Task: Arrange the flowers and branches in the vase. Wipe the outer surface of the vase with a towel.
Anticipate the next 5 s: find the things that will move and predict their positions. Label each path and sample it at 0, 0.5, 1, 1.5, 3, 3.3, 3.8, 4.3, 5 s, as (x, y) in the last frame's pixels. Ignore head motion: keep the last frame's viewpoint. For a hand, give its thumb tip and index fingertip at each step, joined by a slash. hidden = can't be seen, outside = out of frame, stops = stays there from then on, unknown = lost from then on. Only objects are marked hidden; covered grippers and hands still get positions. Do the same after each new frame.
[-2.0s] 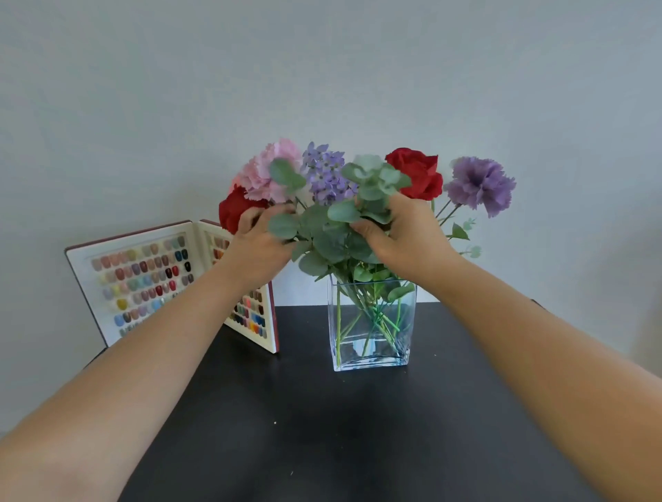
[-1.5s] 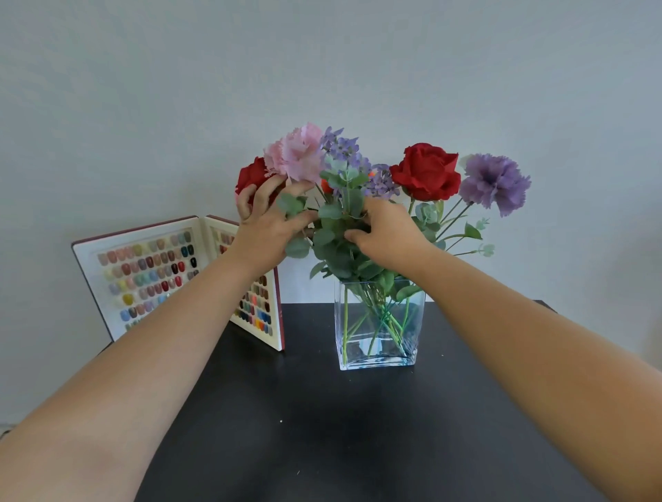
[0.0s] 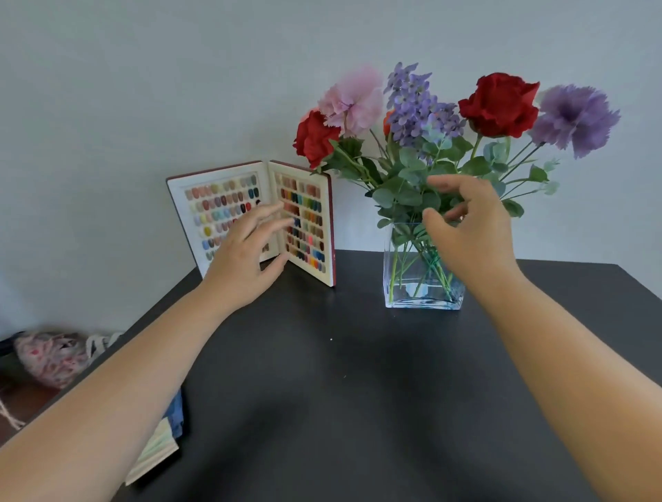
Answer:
blue towel: (165, 426) (165, 426) (102, 441) (237, 419) (427, 305) (514, 247) (459, 253) (431, 275) (444, 284)
left hand: (286, 253)/(290, 220) (141, 361)/(146, 339) (85, 416)/(66, 439) (216, 364)/(217, 345) (415, 257)/(421, 248) (378, 240)/(373, 230) (403, 219)/(398, 207) stops
right hand: (427, 209)/(428, 175) (216, 352)/(206, 339) (149, 424)/(178, 369) (242, 373)/(253, 322) (446, 294)/(433, 289) (495, 255)/(494, 242) (439, 262)/(438, 251) (422, 286)/(423, 274) (445, 288)/(434, 280)

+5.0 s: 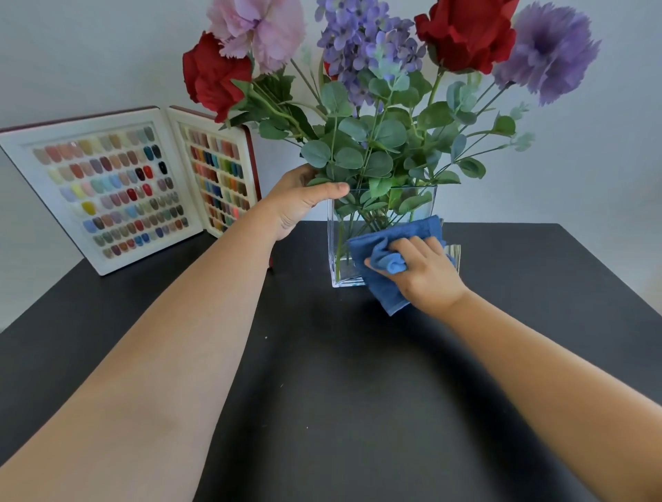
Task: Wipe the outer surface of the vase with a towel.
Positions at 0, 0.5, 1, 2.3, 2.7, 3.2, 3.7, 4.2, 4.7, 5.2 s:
blue towel: (395, 259) (375, 267) (379, 268) (444, 217) (445, 237) (431, 262) (386, 264) (420, 261) (407, 223) (400, 227)
right hand: (396, 263)/(384, 255) (368, 284)/(364, 283) (371, 287)/(374, 293) (443, 221)/(415, 210) (441, 242)/(433, 235) (441, 293)/(429, 289) (376, 292)/(377, 294) (420, 294)/(415, 293) (405, 216)/(381, 208) (402, 222)/(379, 209)

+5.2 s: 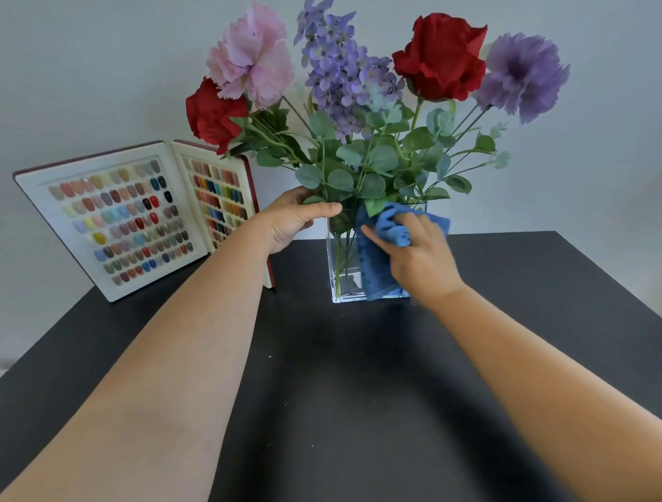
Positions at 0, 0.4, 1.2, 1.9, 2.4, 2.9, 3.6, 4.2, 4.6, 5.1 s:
blue towel: (395, 243) (415, 246) (402, 244) (429, 282) (372, 265) (411, 277) (418, 279) (428, 288) (438, 294) (422, 317)
left hand: (340, 211)/(339, 197) (340, 209)/(338, 197) (342, 210)/(336, 195) (342, 211)/(338, 196) (340, 209)/(339, 198) (342, 208)/(339, 195) (342, 207)/(339, 193) (322, 213)/(292, 216) (420, 275)/(400, 270) (380, 276)/(379, 276)
right hand: (397, 239)/(374, 227) (415, 235)/(400, 234) (408, 248)/(400, 246) (428, 307)/(435, 308) (370, 269)/(367, 267) (415, 286)/(410, 287) (434, 288)/(407, 270) (427, 278)/(413, 270) (439, 279)/(452, 258) (424, 291)/(416, 283)

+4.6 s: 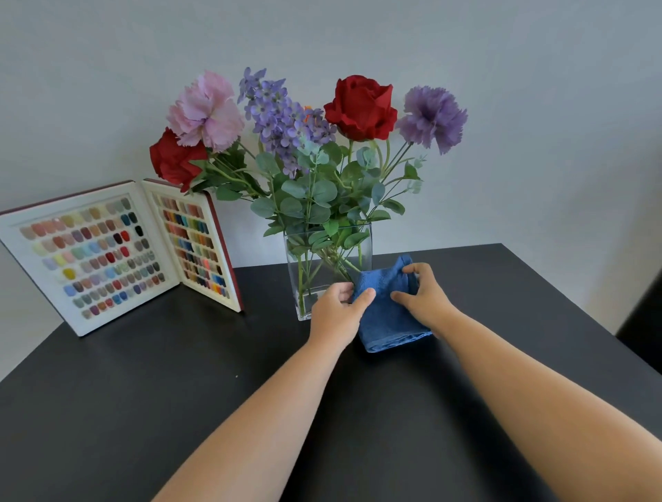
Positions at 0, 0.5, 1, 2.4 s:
blue towel: (391, 306) (374, 328) (143, 442) outside
left hand: (371, 290)/(356, 287) (333, 292)/(333, 292) (80, 384)/(82, 390) outside
right hand: (392, 293)/(402, 273) (373, 304)/(371, 297) (174, 395)/(183, 372) outside

